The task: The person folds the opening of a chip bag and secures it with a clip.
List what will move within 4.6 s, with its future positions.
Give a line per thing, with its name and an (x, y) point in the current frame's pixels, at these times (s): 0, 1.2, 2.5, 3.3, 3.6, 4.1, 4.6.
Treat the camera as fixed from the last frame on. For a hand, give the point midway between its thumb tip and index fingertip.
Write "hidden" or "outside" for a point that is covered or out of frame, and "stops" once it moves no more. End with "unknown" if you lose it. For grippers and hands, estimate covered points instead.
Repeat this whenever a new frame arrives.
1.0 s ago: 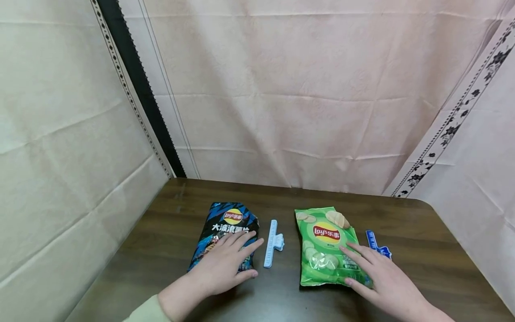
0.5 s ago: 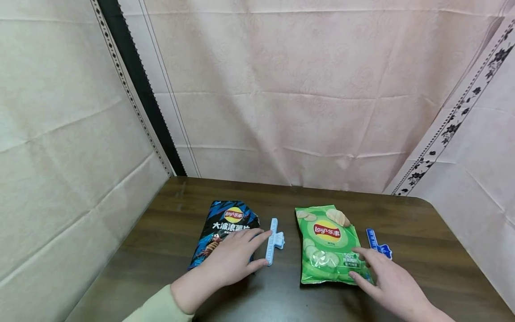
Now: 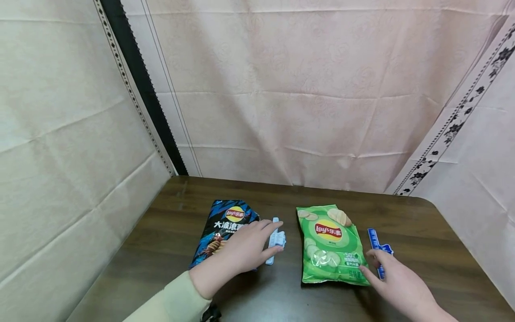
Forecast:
left hand: (282, 235) (301, 210) (299, 209) (302, 209) (302, 205) (306, 201) (311, 199)
right hand: (359, 264) (362, 276) (364, 282) (364, 282) (364, 282) (365, 284) (365, 286)

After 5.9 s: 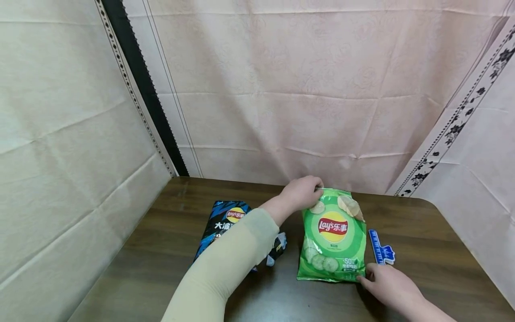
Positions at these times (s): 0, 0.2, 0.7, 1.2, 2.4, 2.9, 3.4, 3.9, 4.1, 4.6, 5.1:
left hand: (321, 192) (324, 191) (328, 190) (333, 192) (347, 196) (350, 197) (351, 199) (353, 199) (354, 198) (354, 196) (350, 197)
right hand: (358, 280) (358, 279) (357, 275) (353, 269) (351, 267) (355, 270) (365, 250) (368, 243) stops

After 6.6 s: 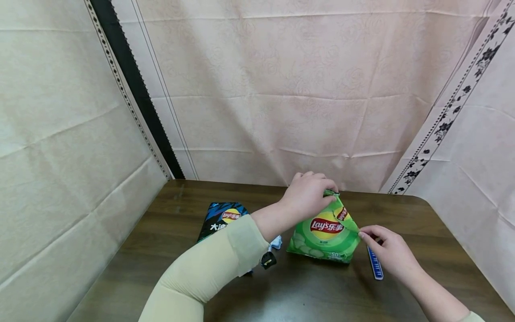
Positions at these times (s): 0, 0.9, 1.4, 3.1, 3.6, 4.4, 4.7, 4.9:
right hand: (357, 232) (352, 231) (358, 234) (383, 250) (382, 248) (379, 245) stops

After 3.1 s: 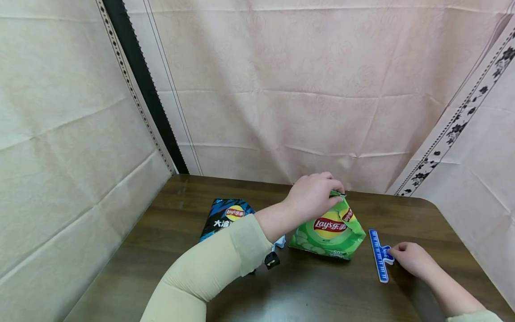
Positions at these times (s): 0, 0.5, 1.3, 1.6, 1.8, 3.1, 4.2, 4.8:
dark blue and white bag clip: (381, 255) (381, 255) (382, 256) (382, 255) (382, 255) (377, 236) stops
right hand: (389, 253) (388, 250) (385, 247) (383, 248) (384, 248) (384, 232) stops

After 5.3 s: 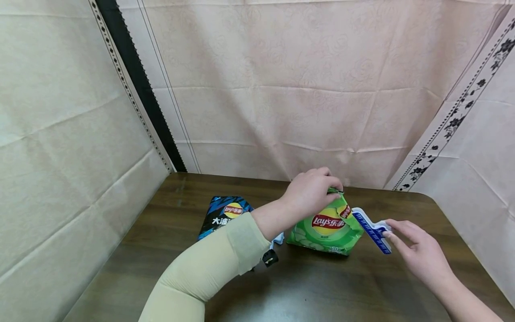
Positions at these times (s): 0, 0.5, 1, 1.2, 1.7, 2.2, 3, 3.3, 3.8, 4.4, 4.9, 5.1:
dark blue and white bag clip: (374, 230) (367, 229) (360, 225) (359, 223) (358, 221) (361, 221) (358, 220) stops
right hand: (382, 228) (373, 227) (366, 221) (366, 220) (365, 218) (369, 219) (364, 217) (363, 216) stops

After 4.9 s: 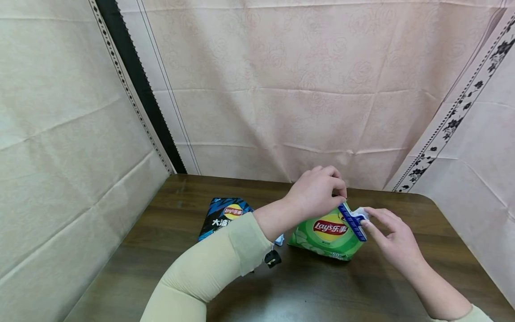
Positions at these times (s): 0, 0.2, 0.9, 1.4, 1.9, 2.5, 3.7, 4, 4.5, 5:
dark blue and white bag clip: (354, 220) (354, 220) (352, 218) (352, 217) (352, 218) (353, 217) (353, 217) (352, 215) (350, 212) (347, 208)
left hand: (343, 201) (343, 200) (335, 197) (329, 195) (330, 195) (329, 193) (329, 192) (328, 191) (326, 187) (324, 181)
right hand: (360, 216) (360, 215) (360, 214) (359, 214) (360, 215) (367, 230) (348, 262) stops

